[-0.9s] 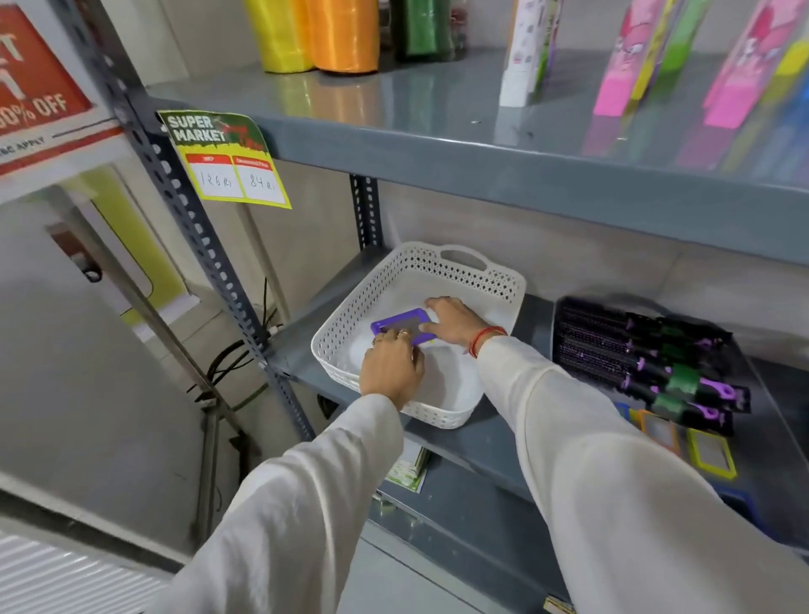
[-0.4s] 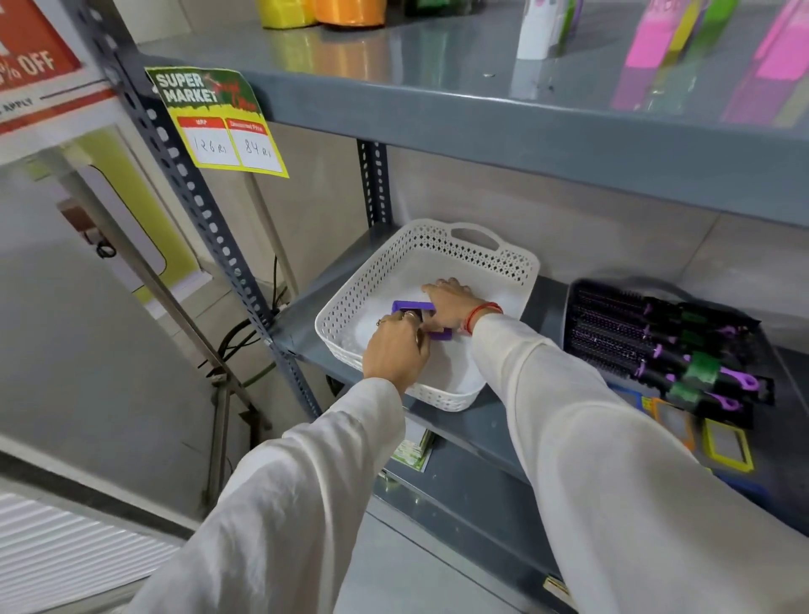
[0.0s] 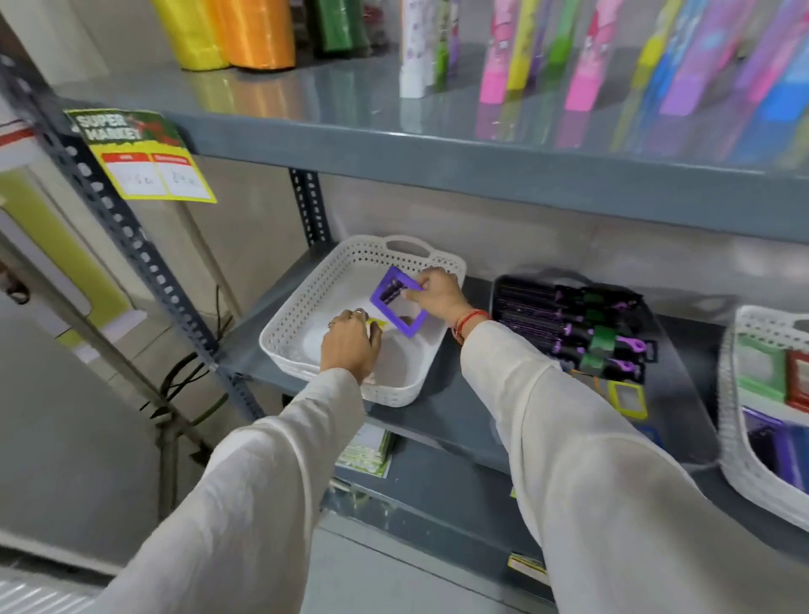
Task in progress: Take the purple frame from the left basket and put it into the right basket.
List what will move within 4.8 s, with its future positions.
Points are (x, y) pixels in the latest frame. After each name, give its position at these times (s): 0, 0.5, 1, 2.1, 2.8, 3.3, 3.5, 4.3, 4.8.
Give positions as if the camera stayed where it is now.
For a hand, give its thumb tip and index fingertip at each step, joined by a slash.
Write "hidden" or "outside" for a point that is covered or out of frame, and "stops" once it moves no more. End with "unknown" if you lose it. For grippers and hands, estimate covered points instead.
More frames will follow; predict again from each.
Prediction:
purple frame: (399, 300) (686, 303) outside (748, 435) stops
grey basket of hairbrushes and small mirrors: (594, 367) (594, 367) (594, 367) (594, 367) (594, 367) (580, 379) (574, 376) (566, 372) (566, 372)
white basket of colored frames: (774, 405) (774, 405) (774, 405) (774, 405) (774, 405) (774, 405) (774, 405) (774, 405) outside
left hand: (374, 323)/(365, 321) (637, 316)/(612, 304) (765, 396)/(745, 368) (747, 408)/(725, 387) (706, 346)/(686, 332) (499, 365)/(481, 335) (489, 371)/(477, 354) (720, 366)/(696, 345) (754, 444)/(737, 406)
right hand: (403, 296)/(416, 298) (703, 301)/(709, 315) outside (795, 444)/outside (790, 381)/(788, 377) (698, 415)/(692, 403) (700, 422)/(693, 410) outside outside

